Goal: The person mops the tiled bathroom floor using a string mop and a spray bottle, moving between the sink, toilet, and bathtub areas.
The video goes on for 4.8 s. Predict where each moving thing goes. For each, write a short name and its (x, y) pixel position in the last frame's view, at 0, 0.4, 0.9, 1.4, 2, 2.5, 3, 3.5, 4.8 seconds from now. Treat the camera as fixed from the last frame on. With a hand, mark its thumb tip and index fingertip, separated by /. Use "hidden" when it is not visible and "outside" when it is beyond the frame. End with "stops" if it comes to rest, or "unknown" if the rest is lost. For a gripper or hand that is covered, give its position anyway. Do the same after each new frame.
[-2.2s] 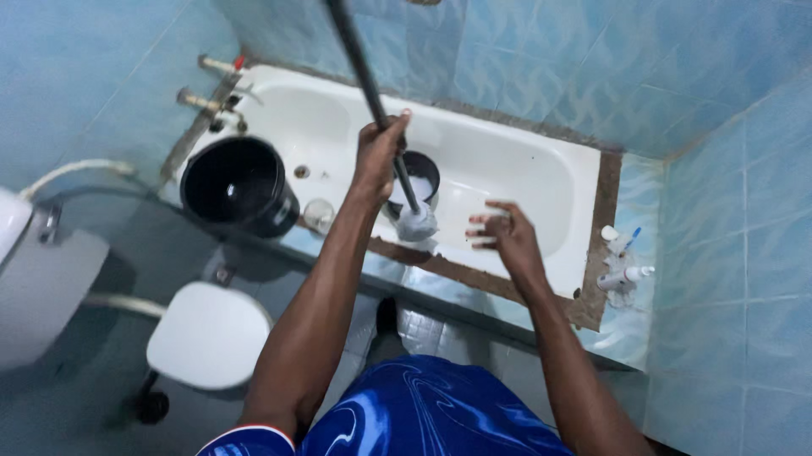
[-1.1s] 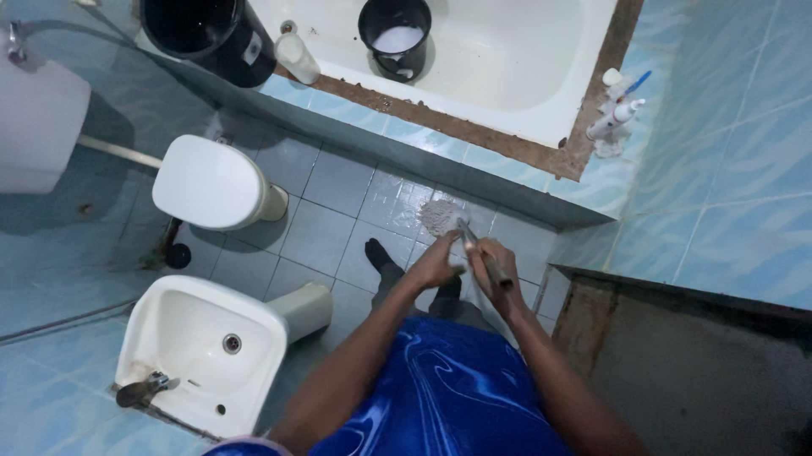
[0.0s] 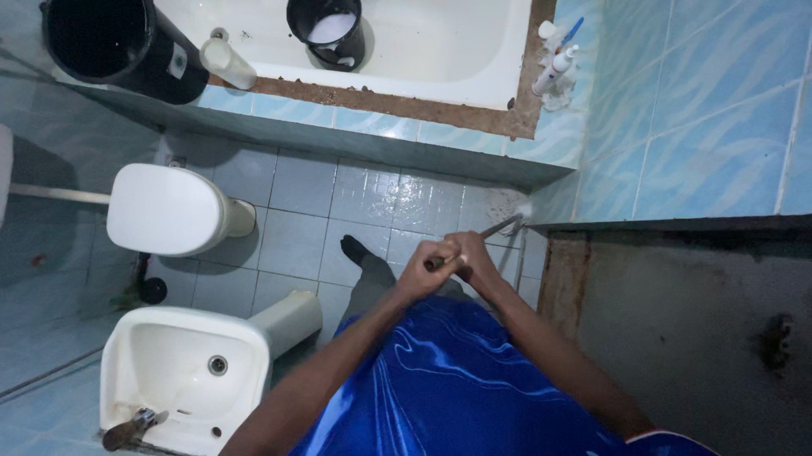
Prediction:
string mop with long handle: (496, 228) (436, 216) (436, 233) (509, 247) (421, 241) (485, 251) (437, 225) (308, 222) (377, 209)
left hand: (464, 260)/(443, 268) (394, 257)/(388, 267) (467, 283)/(444, 293) (489, 283)/(469, 292) (461, 296)/(448, 296) (546, 302)/(533, 302) (389, 192)/(385, 222) (371, 231)/(365, 243) (471, 255)/(483, 245)
right hand: (437, 256)/(450, 258) (368, 258)/(372, 257) (423, 291)/(435, 278) (450, 271)/(463, 270) (410, 280)/(417, 279) (486, 273)/(488, 278) (382, 211)/(384, 211) (391, 243)/(393, 217) (475, 239)/(487, 236)

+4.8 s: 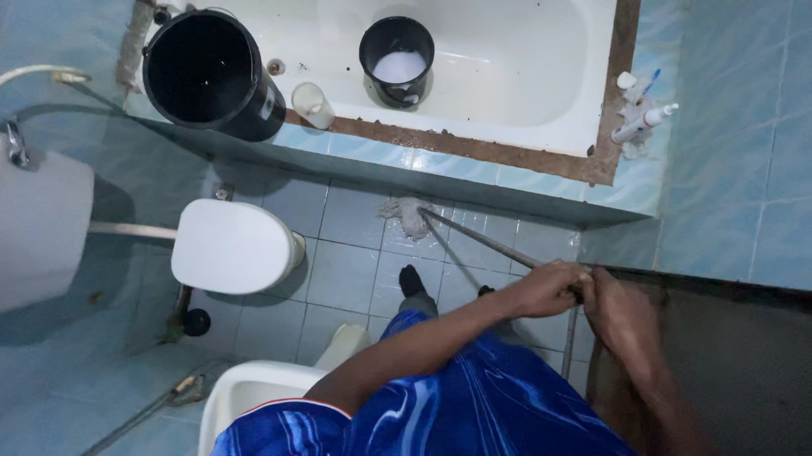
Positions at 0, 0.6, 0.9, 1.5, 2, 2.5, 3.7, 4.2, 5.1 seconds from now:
string mop with long handle: (476, 237) (408, 197) (455, 214) (422, 202) (420, 202) (512, 286) (514, 334) (566, 372) (630, 423)
left hand: (574, 297)/(587, 288) (467, 242)/(464, 240) (530, 271)/(528, 267) (505, 254)/(496, 252) (478, 261)/(471, 258) (571, 384)/(566, 371) (471, 411)/(480, 388) outside/(539, 433) outside
right hand: (586, 283)/(595, 280) (468, 238)/(474, 241) (551, 272)/(550, 272) (510, 249)/(508, 250) (476, 260)/(474, 255) (586, 387)/(577, 385) (440, 378)/(441, 370) (482, 404)/(478, 392) (561, 450)/(567, 431)

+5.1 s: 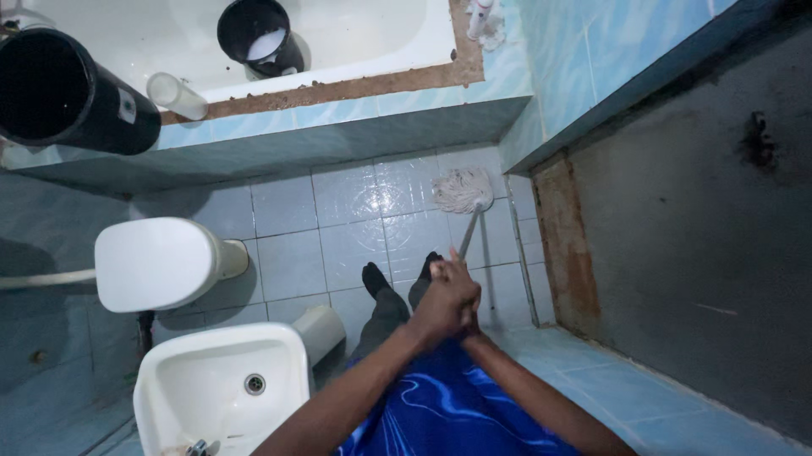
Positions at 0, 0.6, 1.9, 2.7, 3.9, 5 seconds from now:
string mop with long handle: (471, 227) (444, 229) (476, 211) (500, 193) (507, 354) (428, 283)
left hand: (465, 304)/(471, 302) (410, 292)/(413, 288) (497, 328)/(506, 320) (484, 274)/(493, 273) (409, 404)/(412, 402) (333, 372)/(331, 360)
right hand: (434, 283)/(434, 265) (395, 264)/(409, 251) (453, 251)/(464, 245) (467, 204)/(481, 213) (479, 345)/(465, 349) (398, 304)/(394, 304)

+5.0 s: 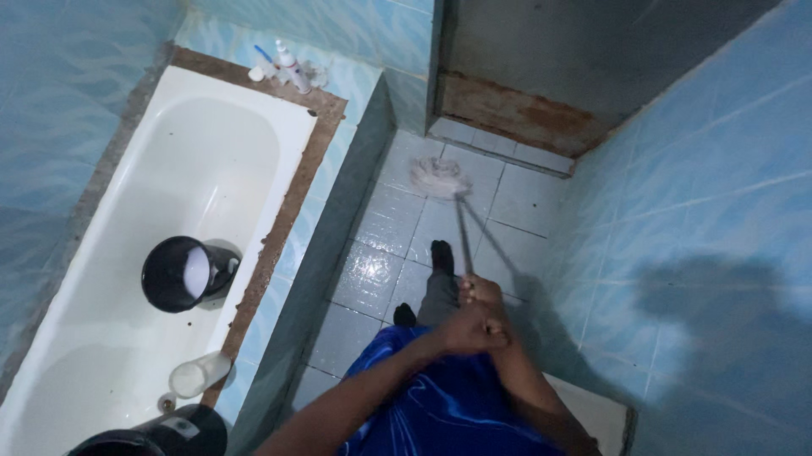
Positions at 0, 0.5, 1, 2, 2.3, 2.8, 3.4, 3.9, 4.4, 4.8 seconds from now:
string mop with long handle: (463, 231) (516, 245) (537, 213) (378, 216) (375, 235) (437, 291) (336, 257) (368, 235) (345, 258) (364, 201)
left hand: (501, 341)/(489, 340) (496, 314)/(478, 322) (534, 276)/(512, 279) (357, 317)/(337, 323) (375, 359)/(357, 352) (371, 342)/(362, 349) (312, 372)/(291, 370) (340, 299)/(345, 307) (264, 285)/(272, 305) (292, 266)/(301, 289)
right hand: (468, 275)/(467, 278) (471, 272)/(461, 285) (494, 259)/(499, 265) (347, 276)/(348, 287) (379, 316)/(377, 324) (400, 310)/(393, 312) (318, 311)/(316, 317) (397, 310)/(395, 312) (358, 334)/(361, 322) (387, 274)/(390, 257)

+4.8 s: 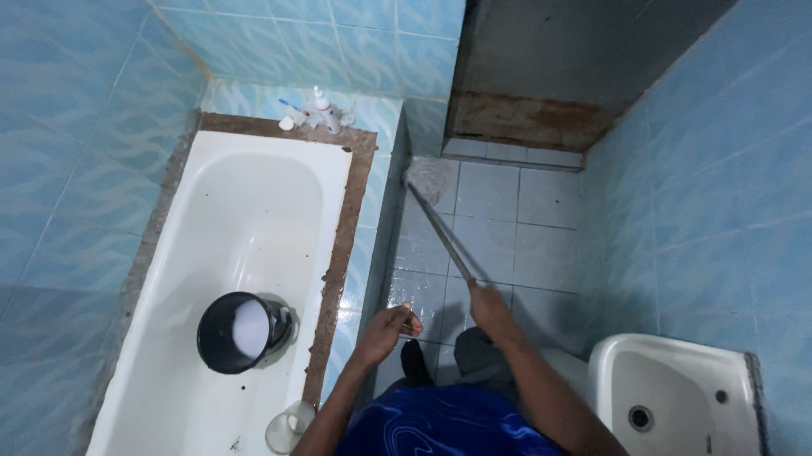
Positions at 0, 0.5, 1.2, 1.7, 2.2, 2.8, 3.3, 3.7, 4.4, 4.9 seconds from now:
string mop with long handle: (438, 231) (461, 275) (462, 275) (460, 234) (510, 338) (548, 283) (549, 329) (580, 278) (588, 275) (584, 301)
left hand: (405, 304)/(415, 326) (383, 324)/(396, 346) (392, 320)/(402, 337) (421, 300)/(430, 320) (403, 327)/(409, 345) (458, 321)/(455, 339) (439, 326)/(444, 343) (486, 318)/(482, 337) (476, 316)/(476, 337) (463, 315)/(465, 334)
right hand: (478, 297)/(474, 280) (502, 373)/(506, 354) (513, 377)/(511, 361) (494, 298)/(490, 284) outside (577, 393)/(577, 381) (546, 435)/(543, 435) (584, 365)/(586, 359) (578, 322)/(577, 320) (584, 412)/(579, 393)

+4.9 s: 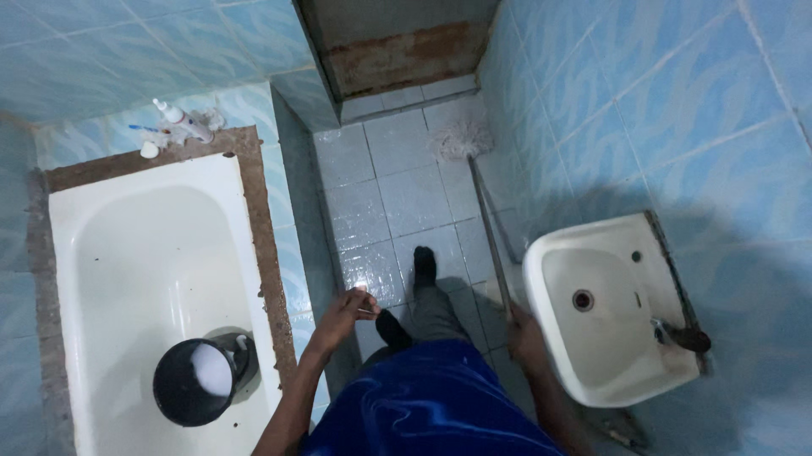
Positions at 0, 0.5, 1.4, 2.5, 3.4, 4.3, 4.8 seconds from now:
string mop with long handle: (486, 222) (492, 246) (402, 194) (387, 246) (408, 253) (394, 224) (459, 275)
left hand: (363, 286)/(374, 303) (381, 280)/(393, 295) (340, 288)/(355, 302) (319, 304)/(337, 319) (317, 297)/(335, 308) (336, 290)/(353, 304) (344, 290)/(359, 304)
right hand: (514, 323)/(508, 307) (507, 330)/(499, 327) (422, 257)/(421, 244) (456, 309)/(455, 292) (485, 308)/(480, 295) (461, 295)/(463, 281) (492, 358)/(495, 351)

